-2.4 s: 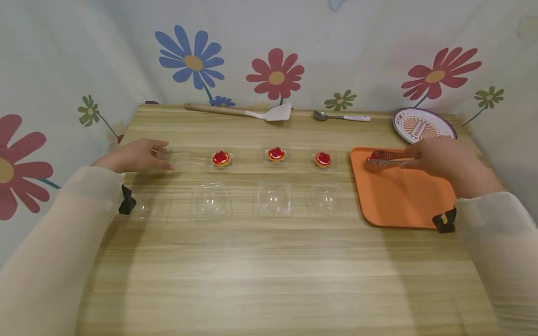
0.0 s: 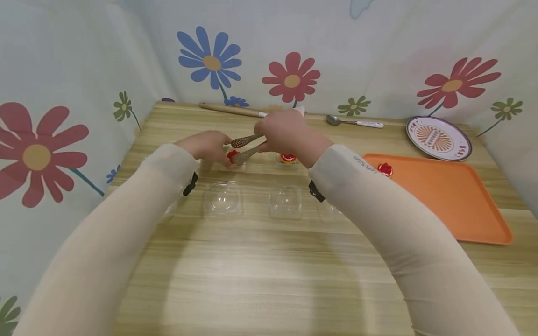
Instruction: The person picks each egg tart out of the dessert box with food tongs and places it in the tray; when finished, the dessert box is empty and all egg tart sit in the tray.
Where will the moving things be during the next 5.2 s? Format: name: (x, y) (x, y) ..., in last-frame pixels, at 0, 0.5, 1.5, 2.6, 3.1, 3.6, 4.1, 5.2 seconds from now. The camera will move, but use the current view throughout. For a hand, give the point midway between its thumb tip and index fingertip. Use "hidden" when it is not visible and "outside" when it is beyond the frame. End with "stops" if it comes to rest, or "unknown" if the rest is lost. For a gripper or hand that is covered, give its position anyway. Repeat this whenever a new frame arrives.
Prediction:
perforated metal food tongs: (252, 145) (249, 150) (247, 150) (264, 138) (319, 131) (381, 141) (440, 155) (448, 175)
red-topped egg tart: (234, 157) (234, 157) (234, 155) (245, 145) (301, 135) (358, 143) (413, 155) (420, 174)
right hand: (255, 148) (252, 154) (250, 156) (267, 146) (322, 138) (382, 145) (439, 160) (444, 180)

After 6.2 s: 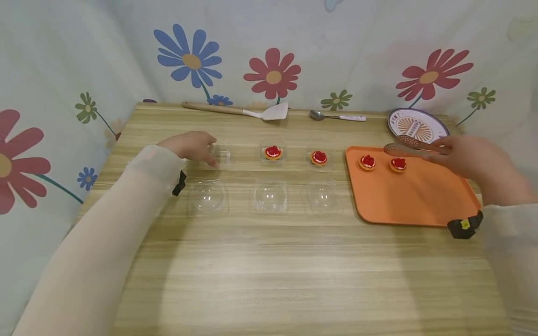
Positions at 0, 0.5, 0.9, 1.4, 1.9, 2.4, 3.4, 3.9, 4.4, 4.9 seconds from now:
perforated metal food tongs: (422, 149) (382, 141) (328, 138) (294, 144) (291, 146) (288, 148) (288, 149) (289, 145) (311, 135) (368, 134)
red-topped egg tart: (272, 152) (272, 152) (272, 152) (272, 152) (272, 152) (272, 152) (273, 152) (274, 147) (291, 137) (345, 135)
left hand: (213, 153) (219, 151) (248, 148) (266, 151) stops
right hand: (419, 155) (377, 147) (328, 143) (295, 150) (290, 151) (289, 151) (288, 154) (291, 151) (313, 141) (368, 140)

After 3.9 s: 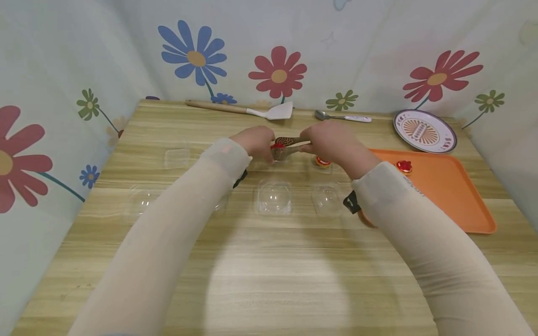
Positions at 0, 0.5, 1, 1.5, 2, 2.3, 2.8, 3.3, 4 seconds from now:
perforated metal food tongs: (295, 146) (318, 136) (376, 136) (435, 152) (461, 162) (466, 167) (467, 170) (466, 170) hidden
red-topped egg tart: (279, 147) (297, 138) (353, 136) (408, 150) (435, 157) (441, 162) stops
right hand: (297, 152) (320, 142) (376, 142) (428, 156) (458, 168) (462, 170) (464, 175) (462, 175) unknown

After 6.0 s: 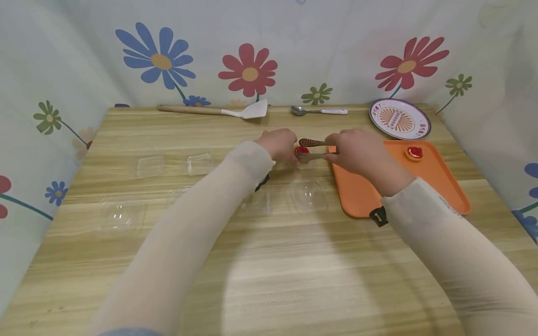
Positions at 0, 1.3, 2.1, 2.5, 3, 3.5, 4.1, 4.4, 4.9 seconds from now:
perforated metal food tongs: (319, 149) (318, 153) (320, 151) (323, 149) (332, 145) (376, 141) (431, 171) (437, 180) (436, 187)
red-topped egg tart: (302, 153) (302, 154) (304, 152) (306, 149) (310, 145) (351, 139) (400, 165) (406, 175) (405, 179)
right hand: (320, 154) (318, 158) (319, 155) (321, 154) (330, 150) (372, 147) (427, 175) (436, 184) (434, 191)

